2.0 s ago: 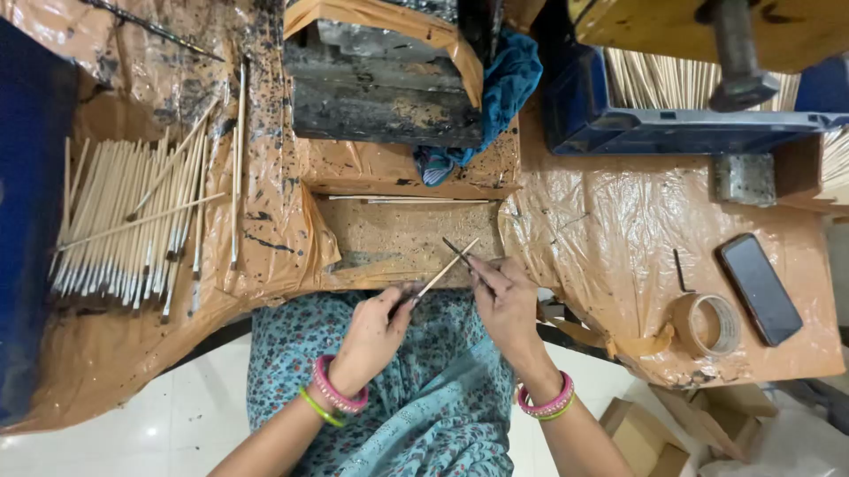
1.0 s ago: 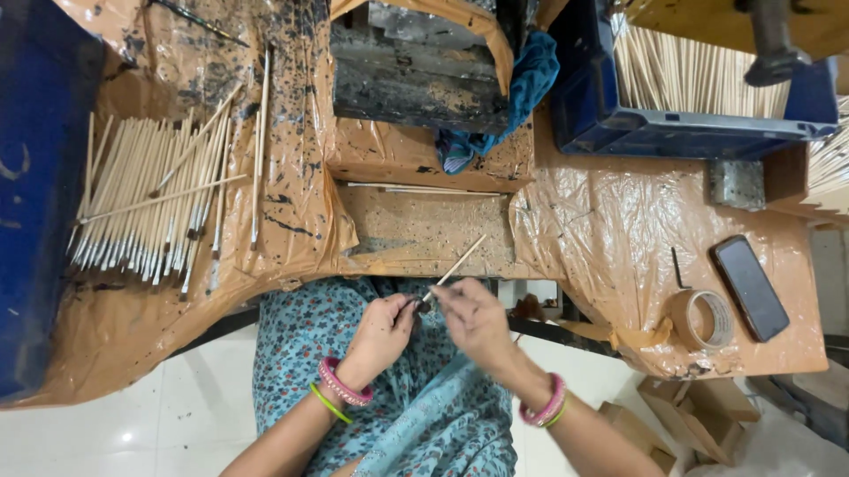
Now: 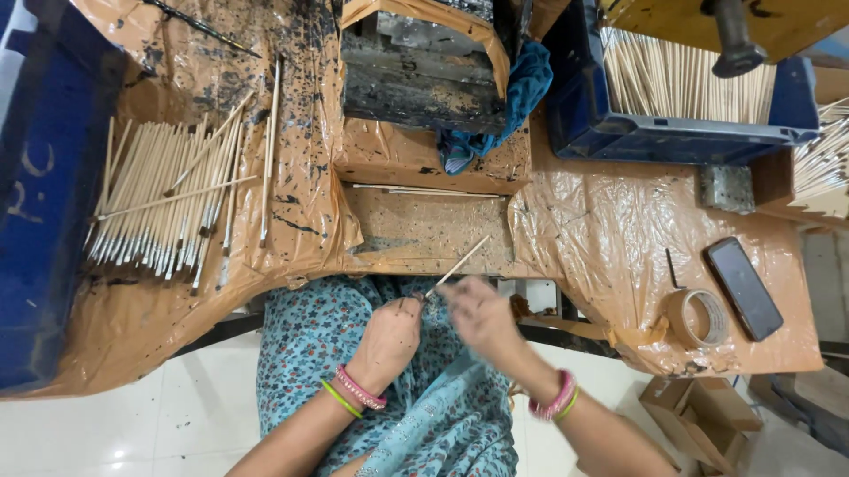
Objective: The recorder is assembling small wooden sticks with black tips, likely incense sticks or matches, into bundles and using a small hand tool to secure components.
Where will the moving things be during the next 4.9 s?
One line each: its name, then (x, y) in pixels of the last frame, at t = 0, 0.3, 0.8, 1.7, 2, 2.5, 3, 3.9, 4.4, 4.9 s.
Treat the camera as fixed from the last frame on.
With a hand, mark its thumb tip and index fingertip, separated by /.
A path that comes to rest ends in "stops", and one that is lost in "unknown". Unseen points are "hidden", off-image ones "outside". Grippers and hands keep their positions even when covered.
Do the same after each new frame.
small black scraping blade: (440, 290) (432, 296) (439, 299) hidden hidden (457, 281) (507, 270) (457, 260) (452, 266) (446, 271)
thin wooden paintbrush: (458, 265) (455, 267) (453, 269) (456, 270) (452, 270) (222, 187) (267, 212) stops
thin wooden paintbrush: (446, 193) (446, 193) (446, 193) (446, 193) (446, 193) (446, 193) (469, 196) (467, 258) stops
left hand: (413, 310)/(415, 311) (415, 302)/(417, 300) (418, 303)/(427, 314) (420, 304)/(419, 302) (416, 298)/(417, 302) (258, 242)/(246, 217) (405, 216)/(405, 207) (426, 312)/(429, 313) (436, 274)/(430, 269) (404, 250)/(400, 248)
right hand: (457, 309)/(439, 294) (445, 311)/(433, 297) (449, 316)/(446, 301) (458, 294)/(459, 275) (451, 292)/(449, 282) (467, 301)/(466, 278) (512, 291)/(514, 270) (468, 286)/(461, 270) (408, 272)/(390, 261) (411, 285)/(397, 280)

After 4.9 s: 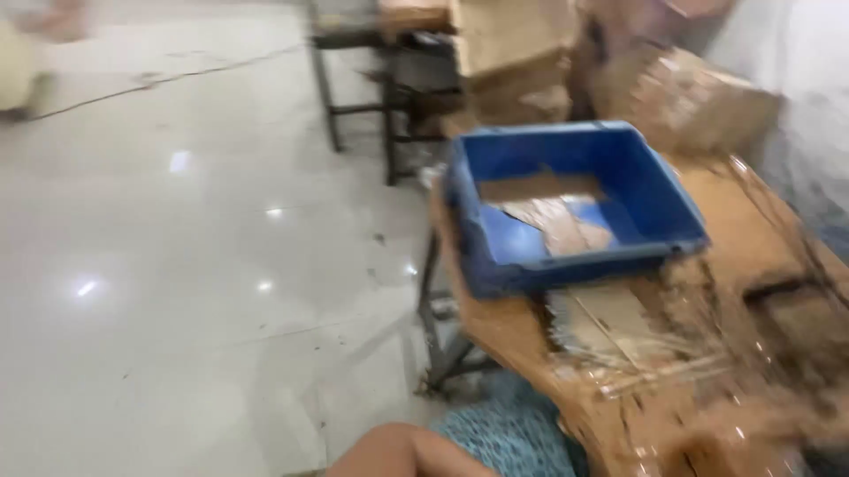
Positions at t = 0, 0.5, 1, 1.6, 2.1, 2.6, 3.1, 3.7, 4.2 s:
left hand: (594, 458)/(590, 452) outside outside outside outside outside outside outside outside
right hand: (582, 475)/(586, 458) outside outside outside outside outside outside outside outside

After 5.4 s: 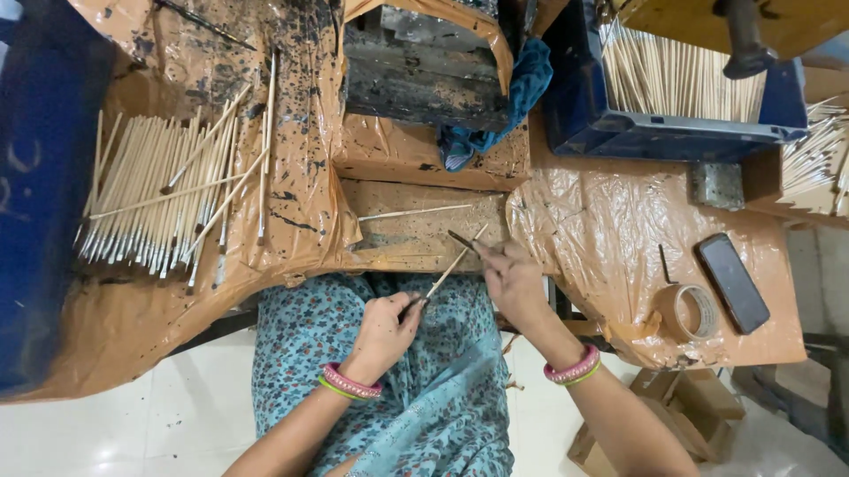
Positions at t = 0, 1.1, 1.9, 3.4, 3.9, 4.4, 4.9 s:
small black scraping blade: (463, 242) (458, 275) (479, 235) (467, 260) (466, 267) (477, 255) (490, 240)
thin wooden paintbrush: (455, 262) (231, 197) hidden hidden hidden hidden hidden
thin wooden paintbrush: (414, 212) (414, 212) (463, 255) (467, 259) (471, 262) (468, 264) (465, 269)
left hand: (421, 304)/(420, 300) (242, 272)/(239, 269) (417, 293)/(414, 285) (423, 289)/(424, 284) (424, 293)/(428, 286) stops
right hand: (479, 279)/(463, 257) (478, 298)/(470, 274) (491, 262)/(487, 240) (478, 285)/(465, 265) (475, 279)/(473, 282) (464, 291)/(454, 266) (489, 269)/(483, 246)

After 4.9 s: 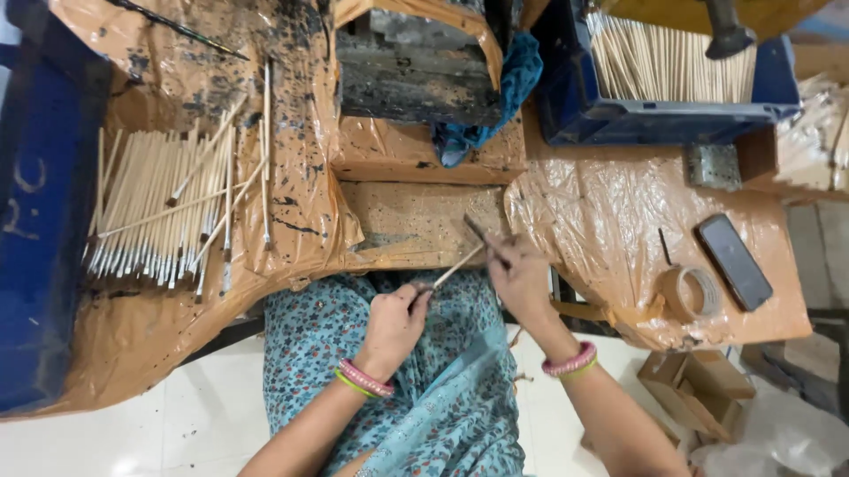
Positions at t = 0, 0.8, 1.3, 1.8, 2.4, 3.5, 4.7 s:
small black scraping blade: (482, 236) (446, 281) (482, 250) (719, 293) (688, 333) (701, 322) (609, 235)
thin wooden paintbrush: (458, 266) (459, 255) (388, 219) hidden hidden hidden hidden
bunch of wooden paintbrushes: hidden hidden hidden hidden (820, 157) outside (583, 198)
left hand: (426, 293)/(426, 288) (416, 311)/(423, 287) (357, 296)/(359, 275) (434, 257)/(447, 240) (761, 195)/(759, 196) (776, 179)/(768, 174) (556, 218)/(557, 194)
right hand: (483, 264)/(475, 243) (460, 297)/(452, 274) (498, 279)/(493, 253) (697, 308)/(716, 297) (675, 348)/(699, 337) (687, 336)/(709, 326) (588, 240)/(604, 221)

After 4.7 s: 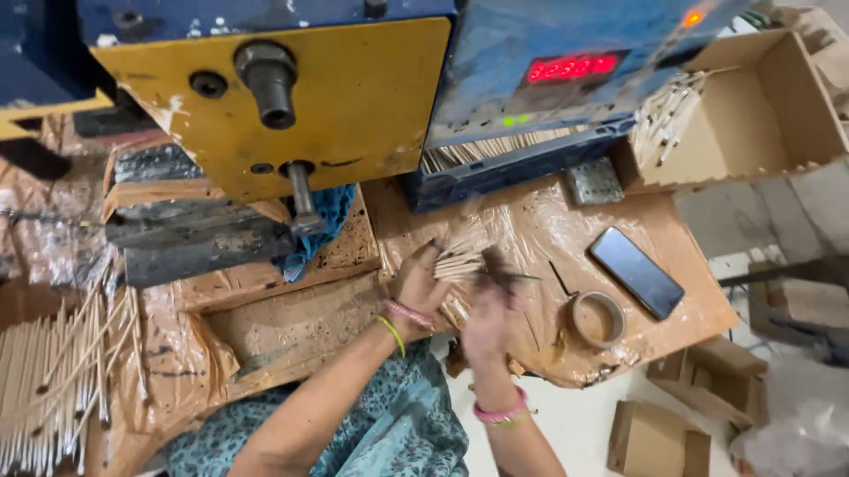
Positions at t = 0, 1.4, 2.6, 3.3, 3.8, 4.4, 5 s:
small black scraping blade: (509, 276) (557, 293) (505, 310) (352, 319) (343, 349) (326, 380) (338, 380)
bunch of wooden paintbrushes: (454, 262) (461, 243) (421, 226) stops
small handful of wooden paintbrushes: hidden hidden (388, 320) (285, 378) (298, 379) (305, 378) (322, 387)
left hand: (459, 271)/(453, 250) (428, 238)/(417, 219) (398, 343)/(408, 338) (303, 410)/(311, 422) (318, 400)/(323, 406) (315, 401)/(316, 403) (315, 404)/(313, 406)
right hand: (492, 285)/(501, 264) (549, 300)/(550, 286) (496, 323)/(495, 310) (365, 334)/(361, 321) (349, 371)/(331, 357) (344, 378)/(342, 383) (349, 392)/(354, 402)

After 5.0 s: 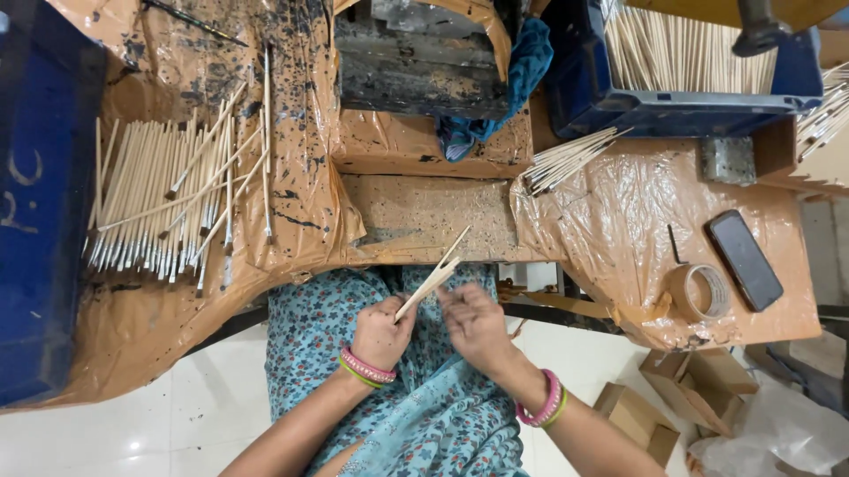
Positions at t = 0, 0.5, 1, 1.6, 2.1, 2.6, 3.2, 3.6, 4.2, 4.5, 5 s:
small black scraping blade: (439, 289) (453, 246) (432, 295) (451, 252) (423, 289) (453, 242) (461, 261) (465, 243) (474, 243) (468, 240) (430, 300)
small handful of wooden paintbrushes: (423, 291) (396, 276) (407, 284) (396, 279) (405, 289) (418, 294) (420, 296) (422, 296) (420, 297) (407, 288) (381, 269)
right hand: (448, 304)/(452, 314) (466, 279)/(455, 270) (450, 306)/(442, 295) (464, 278)/(453, 254) (445, 301)/(442, 291) (461, 280)/(458, 266) (459, 288)/(453, 274) (466, 284)/(465, 267) (472, 282)/(469, 270) (470, 283)/(465, 269) (451, 305)/(441, 295)

